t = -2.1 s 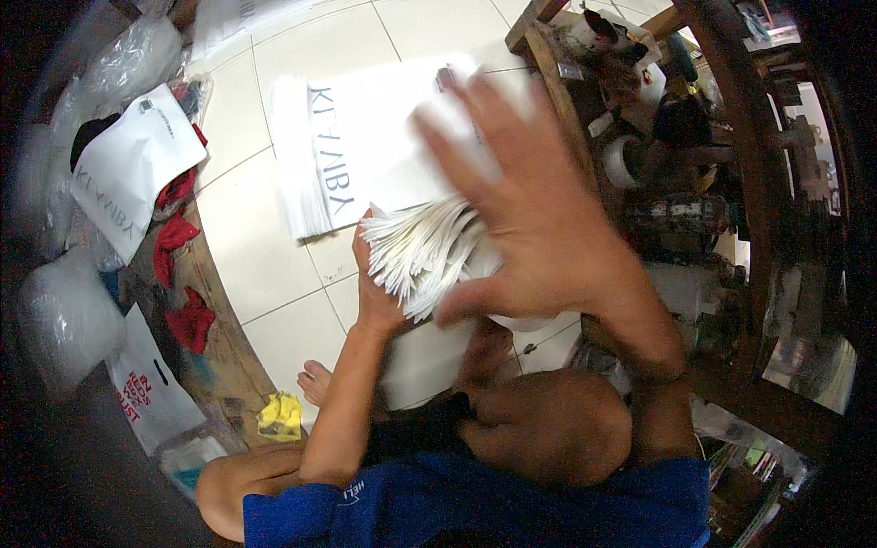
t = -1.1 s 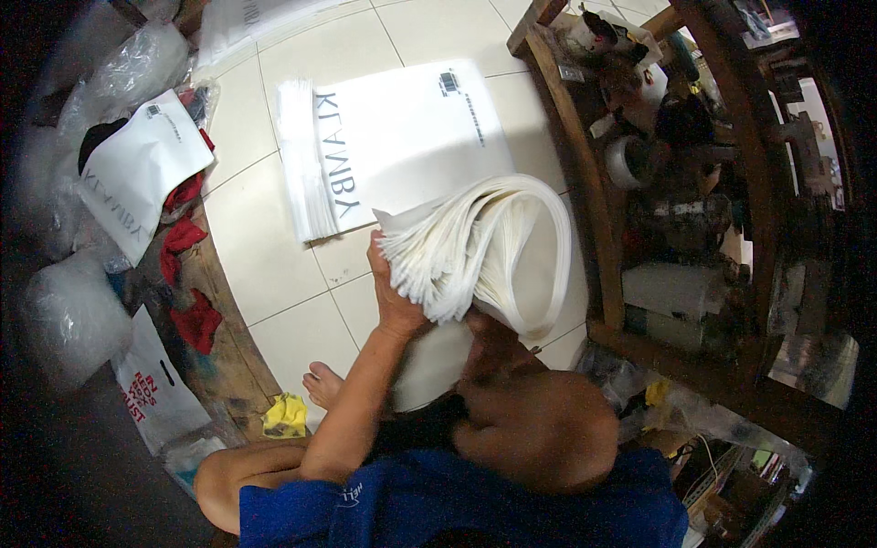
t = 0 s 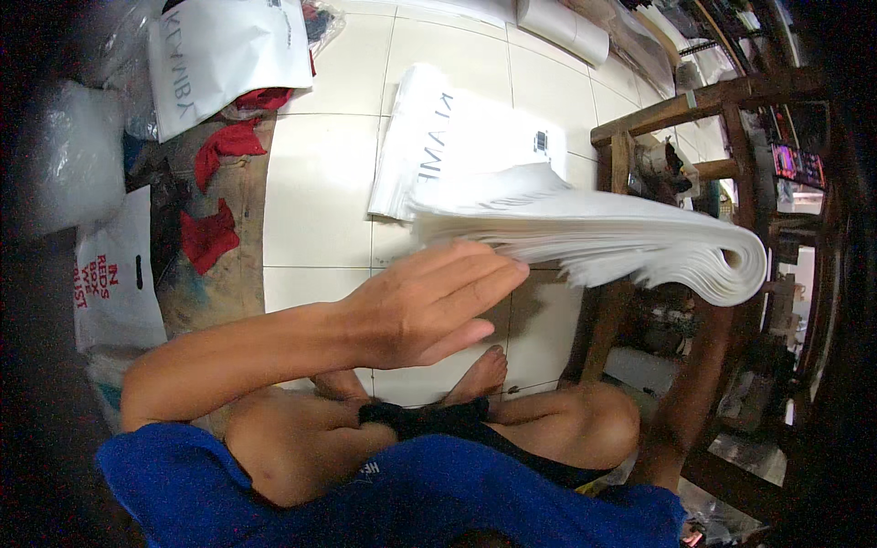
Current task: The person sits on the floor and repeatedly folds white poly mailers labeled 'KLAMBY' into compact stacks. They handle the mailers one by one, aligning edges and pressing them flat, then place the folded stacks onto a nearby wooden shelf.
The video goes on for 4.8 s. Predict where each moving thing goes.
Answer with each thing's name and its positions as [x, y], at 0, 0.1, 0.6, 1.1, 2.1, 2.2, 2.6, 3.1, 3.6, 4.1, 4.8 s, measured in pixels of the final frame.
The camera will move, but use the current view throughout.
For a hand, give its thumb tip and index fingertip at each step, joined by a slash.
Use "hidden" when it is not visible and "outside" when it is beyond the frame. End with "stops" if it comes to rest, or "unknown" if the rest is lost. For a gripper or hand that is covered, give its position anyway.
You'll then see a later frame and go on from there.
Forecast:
thick stack of white KLAMBY mailers: [589, 233] [587, 229] [577, 236] [571, 232] [559, 289] [561, 275] [558, 228] [513, 246] [500, 228] [485, 240] [497, 229]
left hand: [478, 329]/[510, 275] [471, 319]/[496, 257] [469, 312]/[476, 271] [443, 319]/[443, 287] [422, 270]/[446, 245] [383, 229]/[434, 224] [383, 177]/[464, 177] [455, 258]/[426, 224] [465, 239]/[422, 218] [452, 248]/[410, 225] [444, 253]/[403, 232]
right hand: [701, 249]/[706, 228] [706, 247]/[710, 224] [684, 243]/[691, 207] [686, 248]/[694, 213] [668, 302]/[682, 257] [706, 307]/[720, 259] [692, 232]/[698, 227] [597, 228]/[594, 222] [543, 206]/[545, 201] [500, 248]/[497, 200] [578, 200]/[590, 163]

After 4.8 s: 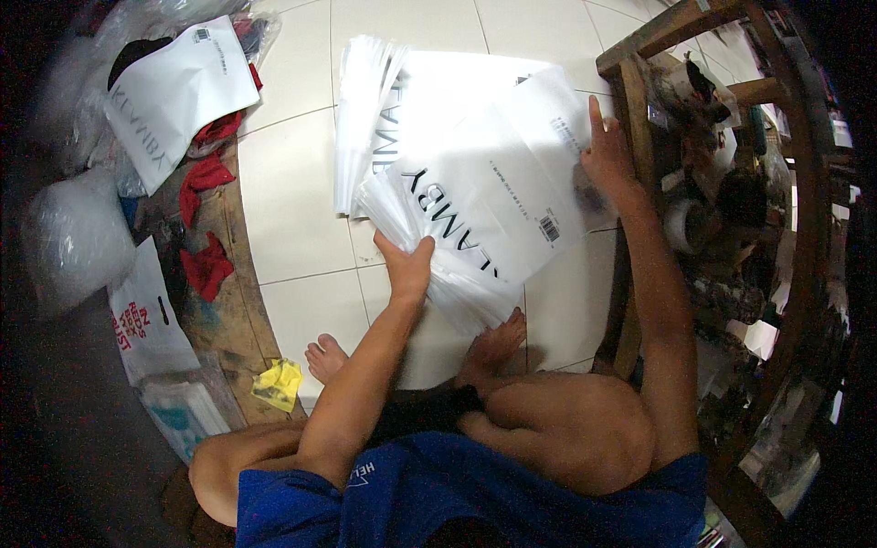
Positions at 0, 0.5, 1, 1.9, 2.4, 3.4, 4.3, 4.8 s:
right hand: [586, 146]/[590, 99] [503, 199]/[483, 164] [462, 231]/[467, 200] [452, 260]/[446, 247] [464, 234]/[460, 226] [468, 266]/[446, 243] [466, 268]/[459, 251] [463, 270]/[458, 256]

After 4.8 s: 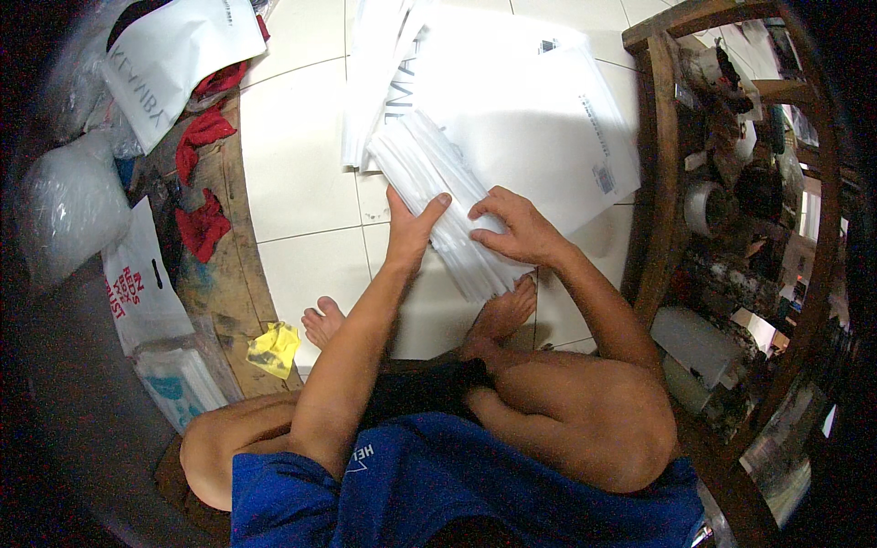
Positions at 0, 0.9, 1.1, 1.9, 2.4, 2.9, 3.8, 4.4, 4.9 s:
thick stack of white KLAMBY mailers: [510, 164] [508, 164] [485, 185] [479, 190] [479, 191] [473, 197] [457, 211] [456, 209] [702, 114]
left hand: [448, 195]/[410, 174] [450, 197]/[408, 173] [451, 195]/[409, 174] [451, 195]/[407, 173] [451, 197]/[408, 174] [450, 199]/[407, 175] [439, 206]/[406, 175] [443, 208]/[408, 173] [428, 196]/[384, 182]
right hand: [482, 233]/[478, 217] [488, 226]/[484, 211] [492, 217]/[488, 205] [492, 225]/[484, 210] [491, 232]/[484, 212] [493, 230]/[486, 212] [503, 227]/[491, 212] [478, 244]/[485, 228] [529, 220]/[520, 183]

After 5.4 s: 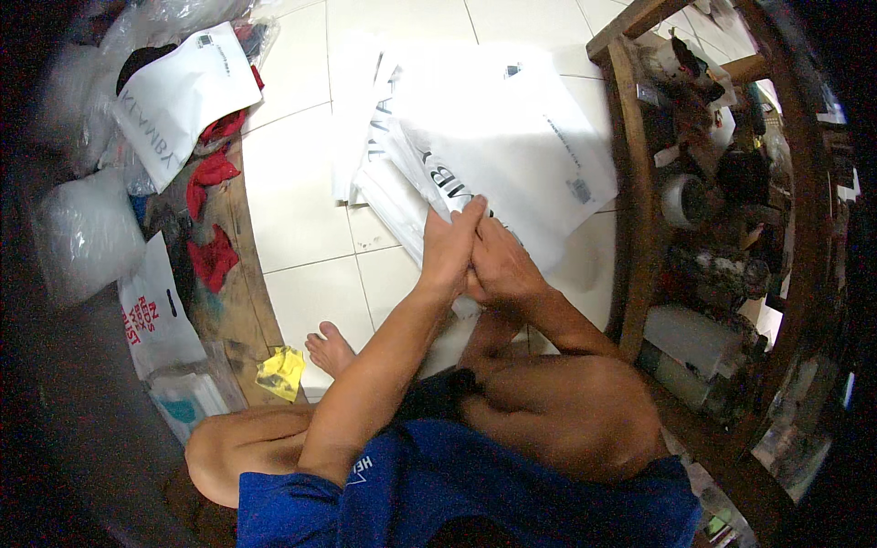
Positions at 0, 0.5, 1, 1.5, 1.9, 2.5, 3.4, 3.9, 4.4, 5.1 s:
thin batch of white KLAMBY mailers: [500, 164] [522, 147] [344, 163] [415, 104] [419, 75] outside outside outside outside outside
left hand: [478, 198]/[475, 195] [376, 86]/[406, 94] [160, 157]/[185, 149] [227, 120]/[224, 104] outside outside outside outside outside outside
right hand: [464, 261]/[461, 227] [571, 155]/[566, 139] [474, 187]/[455, 172] [536, 142]/[524, 127] [501, 130]/[494, 120] [507, 16]/[507, 12] outside outside outside outside

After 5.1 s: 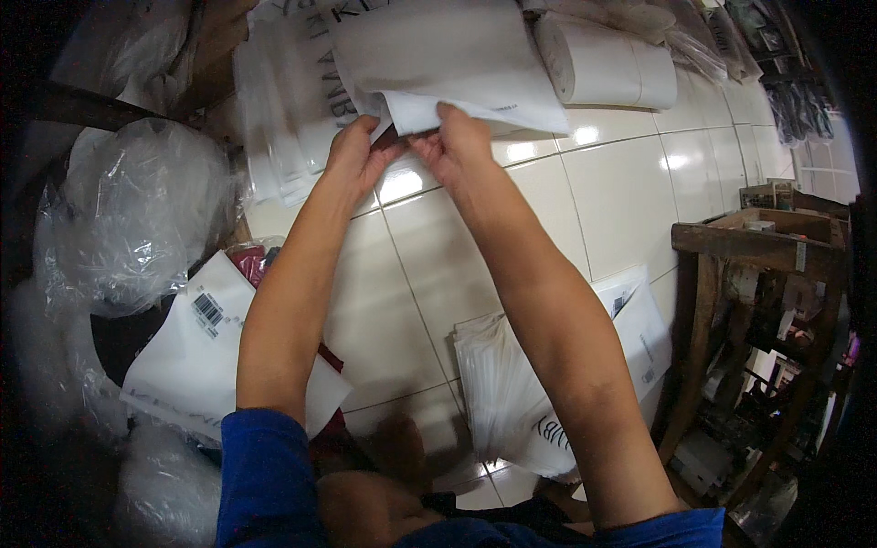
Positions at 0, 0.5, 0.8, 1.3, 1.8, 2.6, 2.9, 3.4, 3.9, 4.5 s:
thick stack of white KLAMBY mailers: [562, 397] [562, 397] [562, 397] [568, 376] [581, 363] [613, 381] [631, 389] [748, 442] [664, 398] [575, 405]
thin batch of white KLAMBY mailers: [445, 62] [520, 116] stops
left hand: [374, 117]/[384, 115] [331, 115]/[336, 117] [435, 265]/[434, 252] [532, 477]/[488, 467] [547, 434]/[534, 419] [607, 443]/[601, 439] [641, 446]/[638, 442] [578, 406]/[585, 380] [555, 447]/[564, 401] [531, 436]/[523, 413]
right hand: [438, 109]/[432, 110] [495, 172]/[492, 188] [655, 318]/[653, 316] [545, 474]/[552, 432] [536, 465]/[562, 427] [582, 447]/[610, 415] [620, 433]/[642, 409] unknown

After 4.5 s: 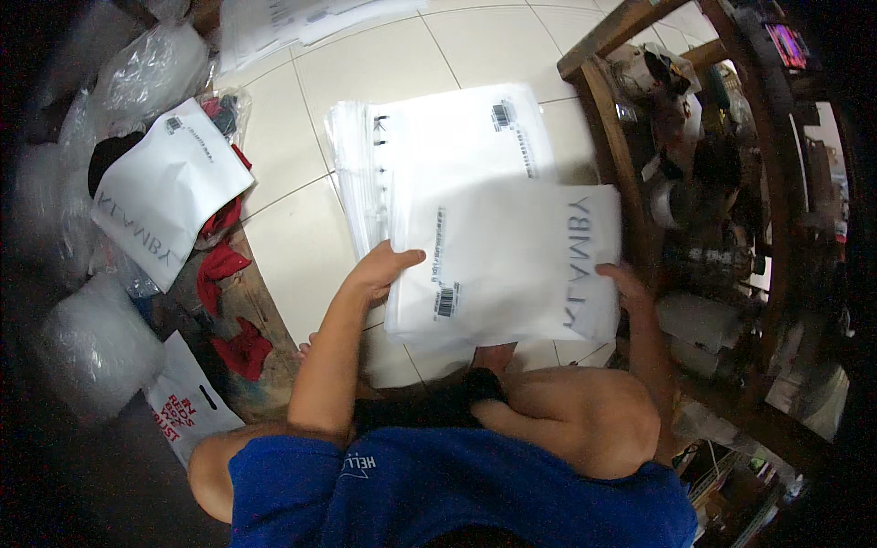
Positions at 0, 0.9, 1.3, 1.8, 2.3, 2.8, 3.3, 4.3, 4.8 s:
thick stack of white KLAMBY mailers: [504, 263] [547, 223] [541, 275] [536, 271] [530, 225] [506, 186] [457, 171] stops
left hand: [428, 258]/[427, 246] [446, 288]/[426, 262] [450, 273]/[430, 244] [447, 268]/[426, 237] [452, 201]/[438, 207] [406, 174]/[385, 186] [366, 161]/[350, 167] [380, 159]/[349, 161] [378, 161]/[339, 160]
right hand: [612, 260]/[613, 247] [617, 308]/[640, 296] [607, 290]/[629, 285] [608, 286]/[630, 277] [613, 232]/[627, 209] [598, 174]/[604, 153] [524, 141]/[536, 129] [524, 136]/[539, 122] [528, 144]/[538, 121]

